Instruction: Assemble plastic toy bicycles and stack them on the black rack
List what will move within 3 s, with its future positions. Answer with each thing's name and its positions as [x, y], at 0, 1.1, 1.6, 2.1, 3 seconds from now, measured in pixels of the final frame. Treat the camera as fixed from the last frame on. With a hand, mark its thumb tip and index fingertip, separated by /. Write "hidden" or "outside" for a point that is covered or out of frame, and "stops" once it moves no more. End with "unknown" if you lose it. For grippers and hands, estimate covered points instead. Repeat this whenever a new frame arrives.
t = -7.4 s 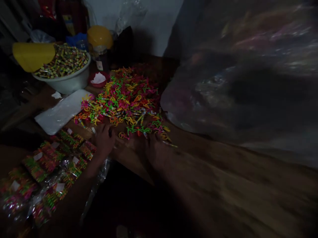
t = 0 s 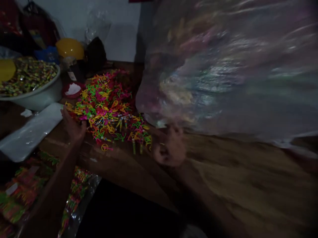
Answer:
bunch of green and pink toy bicycles: hidden hidden hidden [125, 133] [133, 138]
right hand: [153, 139]/[145, 133] [136, 147]/[133, 142] [123, 130]/[123, 126] [128, 128]/[127, 123] [137, 136]/[135, 133]

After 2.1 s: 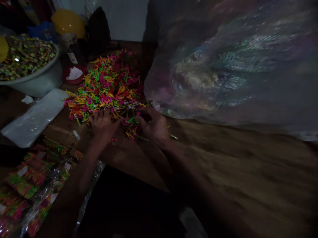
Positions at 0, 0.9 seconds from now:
bunch of green and pink toy bicycles: [132, 122] [142, 127]
left hand: [118, 117]/[110, 112] [149, 130]/[146, 127]
right hand: [136, 116]/[135, 111] [146, 125]/[144, 121]

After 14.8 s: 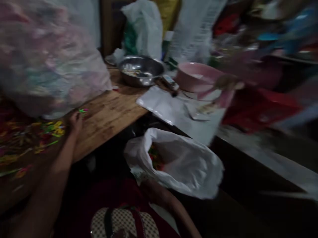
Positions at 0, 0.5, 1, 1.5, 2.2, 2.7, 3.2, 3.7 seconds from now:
bunch of green and pink toy bicycles: [82, 111] [72, 144] [72, 140] [43, 146] [55, 138] [59, 134] [62, 130] [61, 135]
yellow plastic toy bicycle: [58, 130] [58, 130] [58, 130] [58, 133] [72, 134] [67, 137] [73, 134] [76, 138]
left hand: [82, 112]/[81, 113] [72, 146]/[75, 146] [72, 144]/[75, 145] [47, 145]/[51, 146] [51, 142]/[53, 142] unknown
right hand: [136, 183]/[142, 191] [78, 150]/[79, 148] [74, 146]/[77, 147] [66, 132]/[65, 132] [70, 133]/[69, 133] [71, 137]/[68, 135] [76, 132]/[76, 134] [81, 135]/[80, 137]

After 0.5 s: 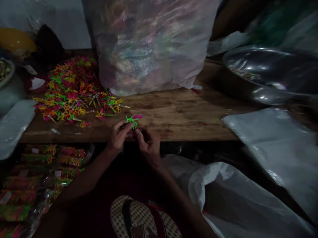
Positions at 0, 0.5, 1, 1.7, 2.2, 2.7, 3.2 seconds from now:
bunch of green and pink toy bicycles: [133, 121] [131, 117] [106, 110] [116, 108] [120, 106] [124, 104] [121, 107]
yellow plastic toy bicycle: [116, 106] [116, 106] [117, 104] [130, 111] [122, 112] [130, 112] [129, 116]
left hand: [136, 124]/[133, 125] [131, 121]/[131, 123] [110, 110]/[110, 113] [113, 109]/[113, 110] unknown
right hand: [135, 130]/[134, 128] [131, 124]/[131, 126] [126, 107]/[123, 106] [131, 110]/[129, 109] [128, 114]/[126, 111] [137, 112]/[134, 113] [136, 117]/[133, 118]

